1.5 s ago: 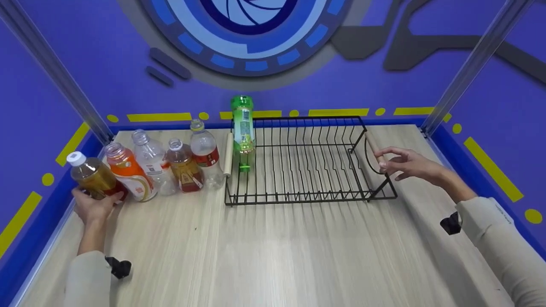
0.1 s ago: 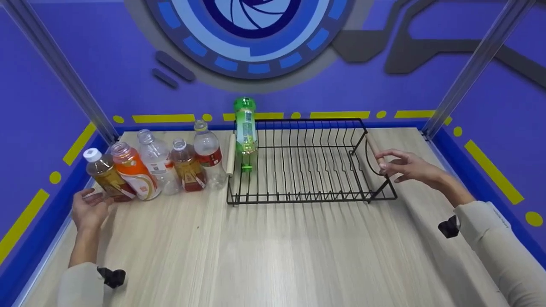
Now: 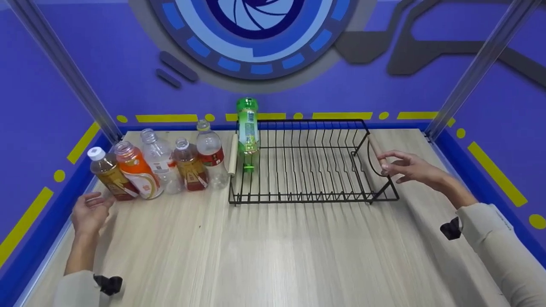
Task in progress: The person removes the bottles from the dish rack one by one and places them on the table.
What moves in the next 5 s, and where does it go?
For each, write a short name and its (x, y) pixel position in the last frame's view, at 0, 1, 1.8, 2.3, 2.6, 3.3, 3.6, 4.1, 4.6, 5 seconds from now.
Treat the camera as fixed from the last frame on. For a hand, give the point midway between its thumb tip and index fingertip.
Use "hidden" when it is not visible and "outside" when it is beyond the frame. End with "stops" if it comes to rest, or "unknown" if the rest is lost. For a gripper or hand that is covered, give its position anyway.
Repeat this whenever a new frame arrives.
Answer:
green plastic bottle with green cap: (248, 133) (248, 133) (248, 133) (248, 133) (248, 133) (248, 133) (248, 133) (247, 132) (263, 118) (285, 139)
left hand: (113, 200) (216, 200) (234, 187) stops
right hand: (383, 165) (382, 165) (383, 165) (382, 165) (373, 158) (287, 145) (264, 143) (252, 151) (276, 133) (304, 149)

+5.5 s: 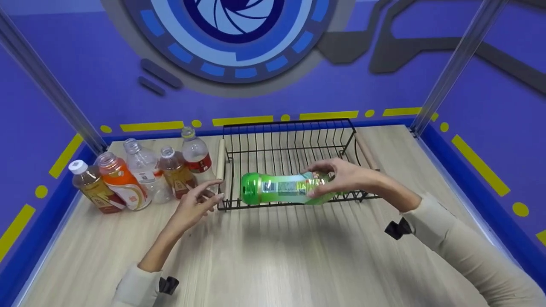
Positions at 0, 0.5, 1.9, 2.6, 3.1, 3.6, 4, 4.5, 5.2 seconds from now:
green plastic bottle with green cap: (286, 188) (283, 198) (265, 205) (195, 176) (145, 180) (82, 198) (61, 213) (50, 214) (59, 198)
left hand: (227, 192) (239, 190) (249, 215) (190, 197) (153, 198) (103, 211) (81, 223) (69, 221) (73, 209)
right hand: (309, 188) (306, 200) (336, 180) (373, 167) stops

